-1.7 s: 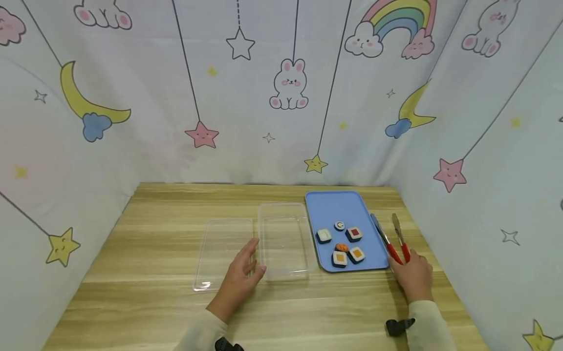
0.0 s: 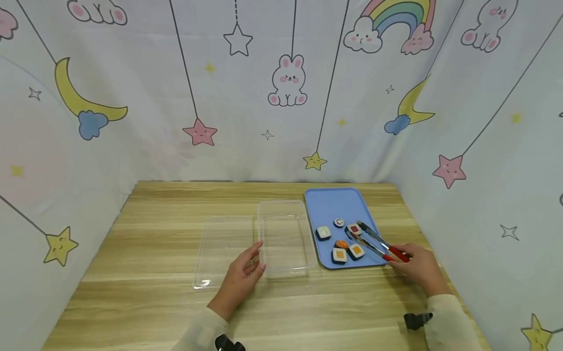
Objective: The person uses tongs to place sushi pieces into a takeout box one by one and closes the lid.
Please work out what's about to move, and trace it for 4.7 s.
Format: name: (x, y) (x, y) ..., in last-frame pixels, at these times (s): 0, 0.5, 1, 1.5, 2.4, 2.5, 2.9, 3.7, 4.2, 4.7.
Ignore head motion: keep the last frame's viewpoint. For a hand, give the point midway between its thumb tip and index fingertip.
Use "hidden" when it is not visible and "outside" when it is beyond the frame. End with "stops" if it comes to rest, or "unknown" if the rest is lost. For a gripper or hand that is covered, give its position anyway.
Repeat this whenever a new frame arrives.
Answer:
metal tongs with red handles: (383, 247) (383, 246) (374, 234) (335, 217) (294, 222) (293, 221) (297, 221) (365, 232) stops
square sushi with red center: (354, 230) (354, 230) (345, 216) (303, 207) (267, 226) stops
right hand: (383, 253) (383, 253) (376, 242) (338, 225) (298, 225) (297, 225) (301, 223) (367, 238) stops

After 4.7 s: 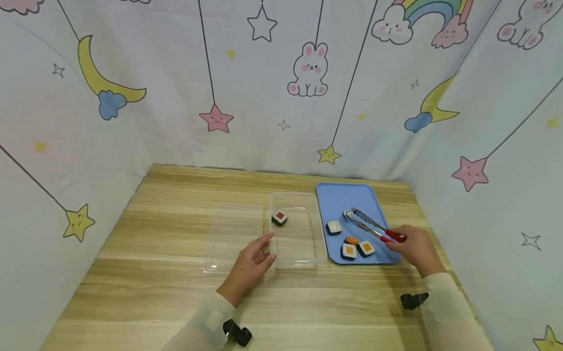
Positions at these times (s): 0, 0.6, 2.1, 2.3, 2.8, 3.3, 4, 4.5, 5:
metal tongs with red handles: (378, 231) (341, 218) (327, 215) (347, 214) (365, 236) (363, 236) (361, 222) (333, 219) (318, 223)
small round sushi roll: (348, 214) (305, 208) (278, 231) stops
square sushi with pale center: (333, 227) (333, 227) (333, 227) (333, 227) (333, 227) (333, 227) (332, 209) (300, 212) (290, 225)
right hand: (380, 237) (346, 225) (330, 220) (349, 219) (367, 241) (365, 241) (366, 229) (335, 224) (323, 227)

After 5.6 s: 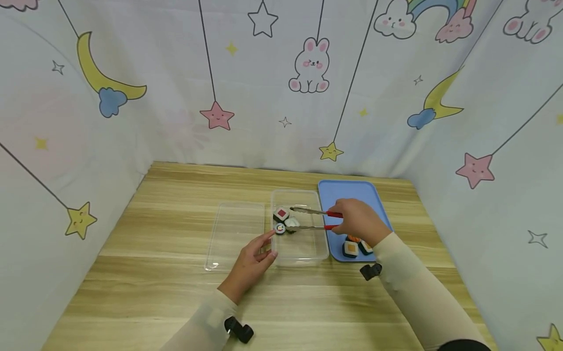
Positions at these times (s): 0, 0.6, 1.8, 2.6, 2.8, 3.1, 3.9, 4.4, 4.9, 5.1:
metal tongs with red handles: (321, 220) (365, 221) (389, 246) (359, 212) (341, 208) (328, 207) (320, 206) (354, 206) (397, 247) (402, 254)
sushi with orange roe topping: (353, 238) (353, 238) (354, 234) (323, 203) (307, 202) (298, 204) (292, 209) stops
right hand: (325, 224) (368, 227) (390, 250) (362, 217) (343, 212) (329, 212) (322, 210) (357, 213) (399, 252) (405, 259)

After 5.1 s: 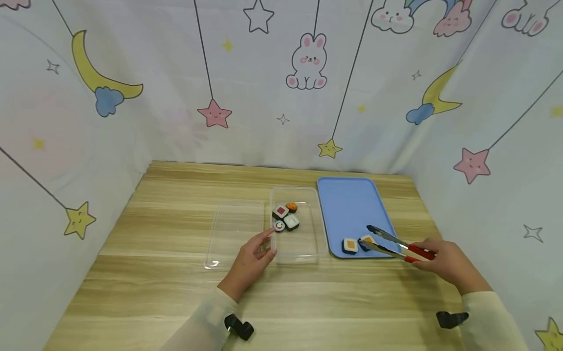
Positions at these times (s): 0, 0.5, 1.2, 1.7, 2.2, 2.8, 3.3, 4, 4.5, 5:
metal tongs with red handles: (401, 250) (401, 253) (390, 229) (343, 224) (320, 228) (314, 231) (325, 223) (379, 243) (382, 252) (383, 236)
square sushi with yellow center: (366, 243) (367, 242) (355, 215) (308, 218) (287, 231) (283, 239) stops
square sushi with yellow center: (349, 246) (349, 246) (349, 246) (349, 246) (349, 246) (349, 246) (349, 246) (349, 246) (350, 246) (350, 226)
right hand: (404, 255) (403, 258) (392, 234) (346, 228) (322, 231) (316, 232) (328, 225) (381, 247) (384, 258) (385, 241)

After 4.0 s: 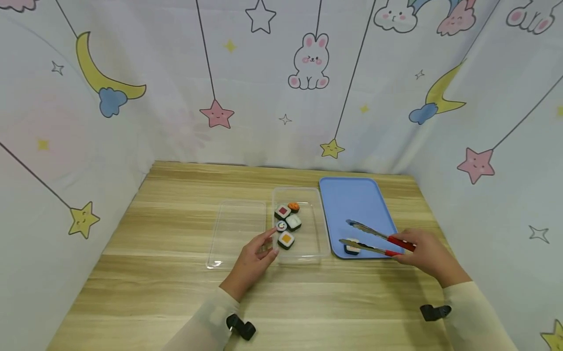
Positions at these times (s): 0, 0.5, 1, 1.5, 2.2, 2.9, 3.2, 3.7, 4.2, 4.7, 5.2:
metal tongs with red handles: (382, 244) (385, 253) (386, 237) (344, 224) (326, 222) (379, 209) (411, 228) (410, 231) stops
square sushi with yellow center: (352, 247) (353, 246) (353, 226) (311, 221) (302, 234) stops
right hand: (384, 247) (386, 258) (388, 241) (348, 227) (331, 223) (377, 215) (405, 232) (407, 231) (295, 228) (244, 235) (245, 231)

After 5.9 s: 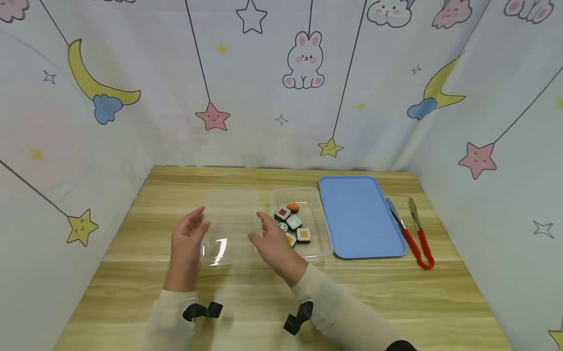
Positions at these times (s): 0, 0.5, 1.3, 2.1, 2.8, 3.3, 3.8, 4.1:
clear plastic lid: (231, 227) (252, 210) (264, 198) (277, 191) (284, 200) (286, 205) stops
left hand: (204, 214) (223, 200) (234, 191) (247, 197) (254, 204) stops
right hand: (249, 221) (276, 203) (291, 194) (302, 197) (306, 195) (308, 199) stops

